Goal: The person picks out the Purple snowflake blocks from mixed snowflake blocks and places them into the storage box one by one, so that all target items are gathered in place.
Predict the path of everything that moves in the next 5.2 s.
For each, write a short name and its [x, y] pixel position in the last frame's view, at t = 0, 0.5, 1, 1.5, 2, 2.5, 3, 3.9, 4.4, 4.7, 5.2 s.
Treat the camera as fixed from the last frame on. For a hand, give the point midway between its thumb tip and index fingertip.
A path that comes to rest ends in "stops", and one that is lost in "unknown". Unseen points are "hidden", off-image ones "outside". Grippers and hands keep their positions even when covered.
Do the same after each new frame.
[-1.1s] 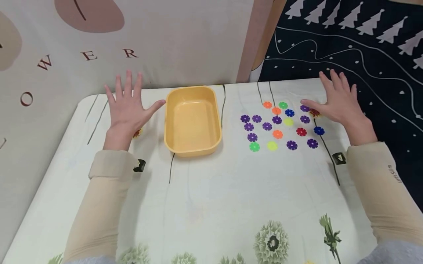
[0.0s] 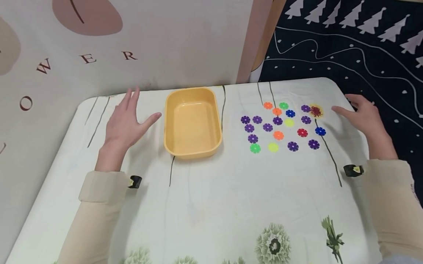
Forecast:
purple snowflake block: [314, 144] [314, 144] [314, 144] [314, 144] [314, 144] [314, 144] [314, 144] [308, 140] [266, 125] [232, 122] [188, 132]
right hand: [339, 98] [339, 107] [339, 114] [331, 124] [322, 134] [316, 140] [312, 143] [307, 138] [264, 121] [230, 117] [184, 128]

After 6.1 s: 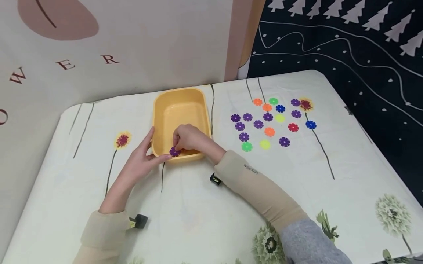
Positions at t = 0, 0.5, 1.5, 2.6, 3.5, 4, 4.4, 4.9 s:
purple snowflake block: [284, 142] [284, 142] [284, 142] [284, 142] [284, 142] [284, 142] [284, 143] [276, 145]
right hand: [169, 149] [169, 151] [163, 141] [180, 132] [241, 123] [277, 131] [280, 142] [271, 141]

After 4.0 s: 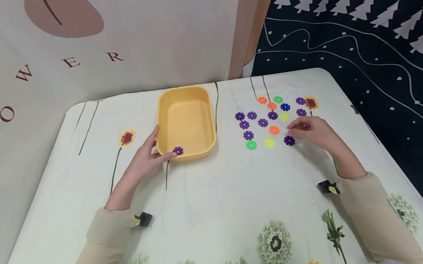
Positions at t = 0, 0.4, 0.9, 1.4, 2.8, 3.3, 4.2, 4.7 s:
purple snowflake block: [290, 141] [289, 141] [281, 143] [251, 136] [173, 138] [175, 142] stops
right hand: [282, 130] [284, 141] [276, 140] [247, 134] [166, 137] [172, 138] [170, 135] [172, 127]

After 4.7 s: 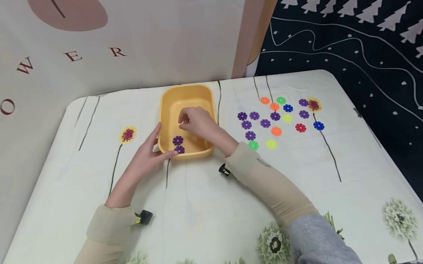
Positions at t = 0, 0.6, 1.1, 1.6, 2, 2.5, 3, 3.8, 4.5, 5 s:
purple snowflake block: [251, 136] [251, 136] [251, 136] [251, 136] [251, 136] [251, 136] [251, 135] [246, 122] [205, 115] [178, 124]
right hand: [174, 125] [193, 105] [220, 98] [242, 109] [247, 119] [248, 132] [249, 133] [242, 116] [202, 110] [174, 120]

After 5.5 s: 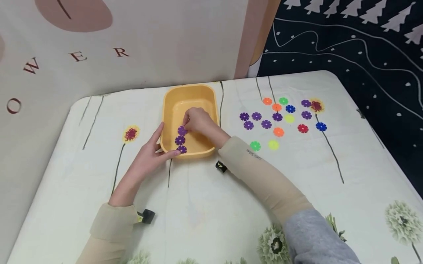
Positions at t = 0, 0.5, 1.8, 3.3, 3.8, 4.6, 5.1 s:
purple snowflake block: [244, 117] [244, 117] [244, 117] [245, 116] [243, 113] [208, 99] [181, 113]
right hand: [178, 128] [180, 129] [193, 102] [240, 115] [240, 108] [206, 94] [178, 110]

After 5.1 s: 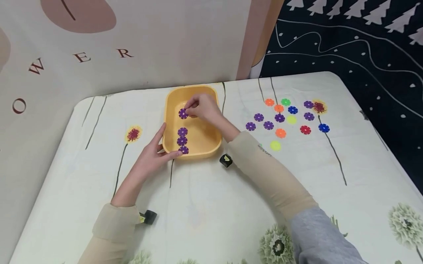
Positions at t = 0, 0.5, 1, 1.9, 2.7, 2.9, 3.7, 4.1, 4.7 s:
purple snowflake block: [184, 114] [185, 123] stops
purple snowflake block: [251, 126] [251, 126] [251, 126] [251, 126] [251, 126] [251, 126] [251, 127] [249, 123] [233, 104]
right hand: [180, 110] [181, 120] [181, 119] [188, 102] [243, 110] [246, 115] [246, 124] [245, 118] [230, 98]

